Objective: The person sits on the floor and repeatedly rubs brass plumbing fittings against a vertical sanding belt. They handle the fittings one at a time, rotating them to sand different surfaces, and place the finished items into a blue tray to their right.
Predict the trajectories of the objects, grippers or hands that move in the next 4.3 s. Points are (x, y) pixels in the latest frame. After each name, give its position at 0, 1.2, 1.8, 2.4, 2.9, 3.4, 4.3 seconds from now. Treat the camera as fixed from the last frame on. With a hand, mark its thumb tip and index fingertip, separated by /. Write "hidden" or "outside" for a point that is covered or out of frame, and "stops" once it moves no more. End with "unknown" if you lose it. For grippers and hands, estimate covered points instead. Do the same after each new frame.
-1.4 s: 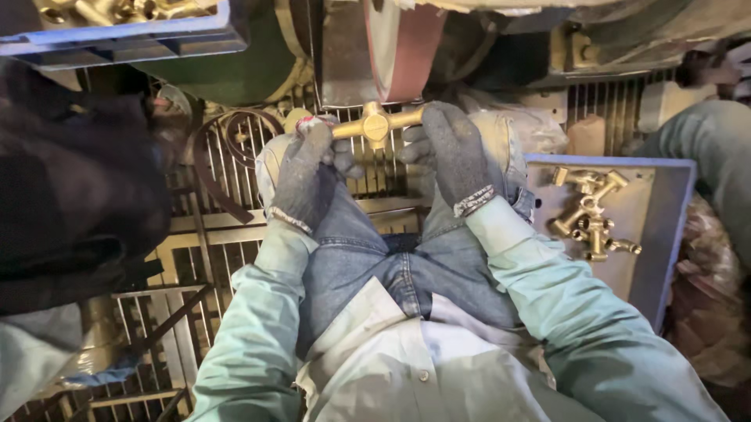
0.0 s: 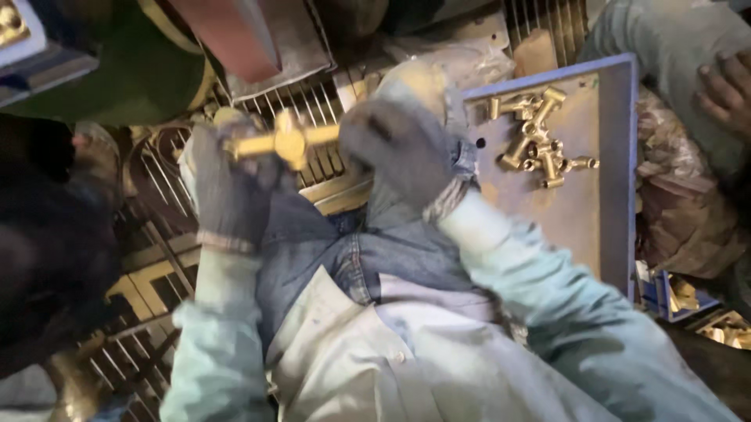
brass cross-shaped tap fitting: (289, 142) hidden (320, 78) (280, 101) (272, 95) (265, 95) (282, 119)
left hand: (217, 122)/(246, 125) (276, 104)/(273, 96) (266, 92)/(267, 76) (221, 116)/(219, 102) (220, 96)/(218, 97) (209, 85)/(223, 101) (253, 139)/(261, 125)
right hand: (343, 131)/(346, 133) (366, 87)/(361, 87) (369, 81)/(360, 79) (327, 62)/(317, 72) (316, 108)/(309, 90) (330, 113)/(322, 109) (318, 159)/(317, 123)

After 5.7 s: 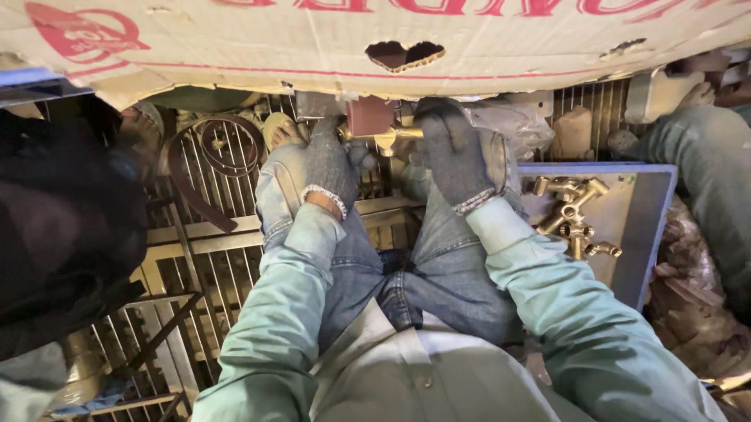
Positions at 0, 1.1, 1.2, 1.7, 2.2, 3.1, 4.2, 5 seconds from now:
brass cross-shaped tap fitting: (385, 134) (410, 157) (403, 161) (360, 138) (355, 138) (346, 138) (392, 143) (394, 140)
left hand: (332, 116)/(346, 122) (346, 176)/(328, 133) (342, 183)/(329, 141) (320, 153)/(315, 148) (312, 140)/(312, 140) (286, 121)/(300, 122) (382, 153)/(382, 156) (380, 147)/(383, 151)
right hand: (428, 121)/(420, 117) (451, 154)/(449, 130) (467, 142)/(444, 132) (374, 148)/(378, 128) (381, 149)/(379, 132) (398, 129)/(397, 153) (391, 148)/(384, 128) (405, 141)/(394, 113)

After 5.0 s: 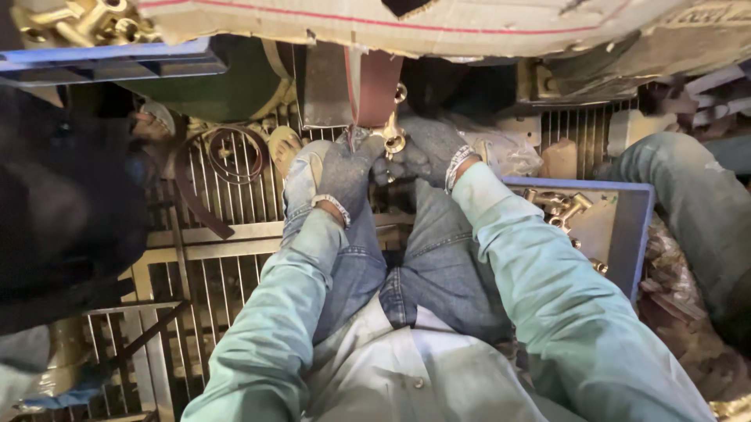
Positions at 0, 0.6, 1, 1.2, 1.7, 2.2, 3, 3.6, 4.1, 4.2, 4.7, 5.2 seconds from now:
brass cross-shaped tap fitting: (393, 138) (414, 217) (390, 150) (376, 137) (371, 136) (380, 139) (376, 141) (370, 142) (331, 173) (295, 170) hidden hidden
left hand: (381, 140)/(383, 145) (356, 175)/(368, 179) (340, 127)/(350, 147) (331, 114)/(341, 131) (323, 114)/(329, 133) (329, 116)/(337, 132) (329, 117)/(333, 135) (323, 121)/(327, 137) (277, 142)/(292, 147) (222, 143)/(241, 143) (159, 113)/(190, 110) (316, 173)/(331, 180)
right hand: (403, 143)/(393, 118) (432, 216)/(408, 200) (422, 137)/(419, 148) (407, 129)/(410, 140) (398, 124)/(400, 136) (405, 130)/(409, 149) (404, 143)/(399, 148) (397, 127)/(396, 139) (451, 180)/(457, 157) (526, 182)/(539, 166) (551, 214)/(578, 222) (553, 224)/(561, 228)

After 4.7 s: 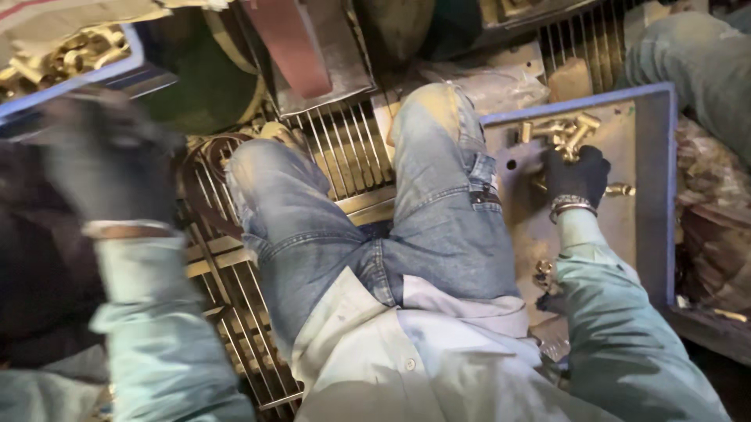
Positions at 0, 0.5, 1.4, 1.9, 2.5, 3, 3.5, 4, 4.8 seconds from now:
brass cross-shaped tap fitting: (566, 152) (558, 160) (469, 124) (330, 133) (340, 106) (344, 106) (363, 110) (363, 104) (315, 107)
left hand: (61, 115)/(99, 108) (248, 149)/(271, 154) (380, 178)/(372, 144) (264, 148)/(282, 144) (272, 97)/(301, 118) (288, 97)/(310, 108) (335, 104)/(344, 109) (325, 103)/(341, 103) (272, 112)/(275, 114)
right hand: (547, 152)/(580, 154) (553, 162)/(564, 165) (512, 130)/(468, 119) (399, 112)/(373, 98) (383, 83)/(374, 91) (379, 89)/(377, 95) (372, 98)/(386, 87) (410, 81)/(404, 83) (348, 116)/(343, 96)

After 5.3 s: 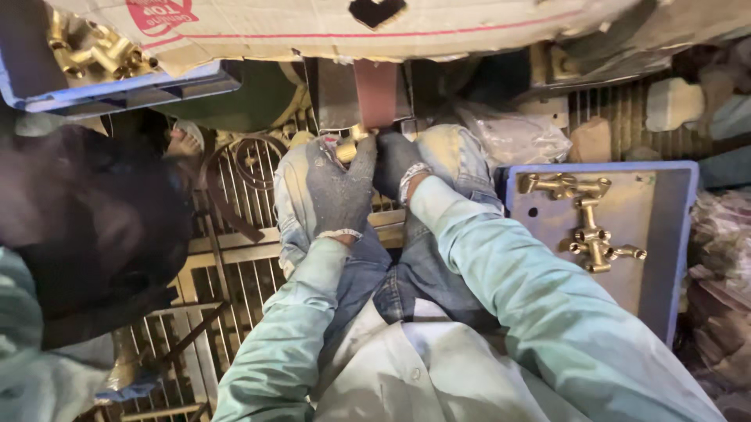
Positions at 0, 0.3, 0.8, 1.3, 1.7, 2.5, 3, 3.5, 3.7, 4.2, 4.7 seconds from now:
brass cross-shaped tap fitting: (360, 138) (362, 165) (391, 131) (392, 130) (392, 124) (388, 106) (401, 132) (373, 144) (368, 143) (358, 136) (358, 136)
left hand: (371, 137)/(345, 138) (314, 178)/(322, 165) (374, 130)/(365, 128) (343, 111)/(357, 122) (334, 107)/(355, 123) (331, 90)/(347, 109) (342, 151)/(333, 119) (330, 153)/(328, 147) (333, 151)/(330, 145) (313, 130)/(314, 132) (314, 121)/(323, 138)
right hand: (357, 153)/(363, 148) (407, 172)/(400, 150) (428, 127)/(426, 136) (429, 119)/(428, 134) (433, 105)/(424, 119) (424, 92)/(419, 93) (455, 108)/(436, 104) (419, 119)/(402, 138) (386, 165)/(395, 145) (395, 154)/(376, 135) (412, 159)/(408, 159)

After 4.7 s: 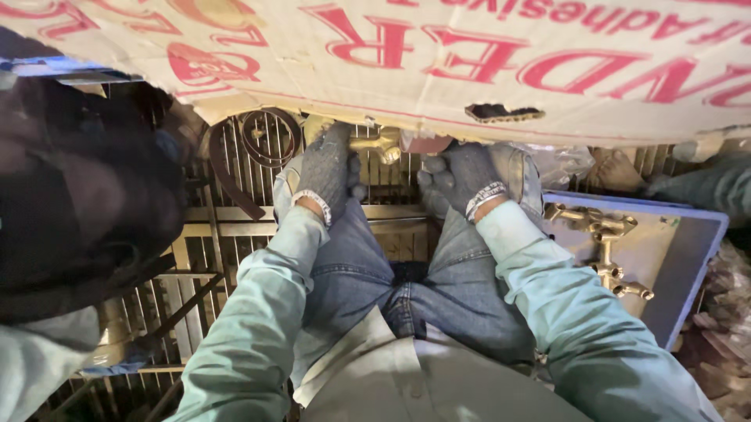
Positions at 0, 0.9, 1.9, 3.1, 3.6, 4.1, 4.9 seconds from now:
brass cross-shaped tap fitting: (387, 142) (404, 202) (425, 146) hidden (445, 142) (425, 163) (400, 146)
left hand: (344, 122)/(351, 141) (354, 181)/(365, 171) (381, 125)/(390, 138) (382, 128)/(389, 135) (392, 139)/(384, 121) (382, 161)/(379, 139) (365, 145)/(357, 136)
right hand: (438, 170)/(435, 170) (456, 225)/(476, 175) (474, 143)/(467, 141) (464, 156)/(464, 143) (475, 147)/(483, 128) (483, 135)/(458, 152) (421, 169)/(419, 152)

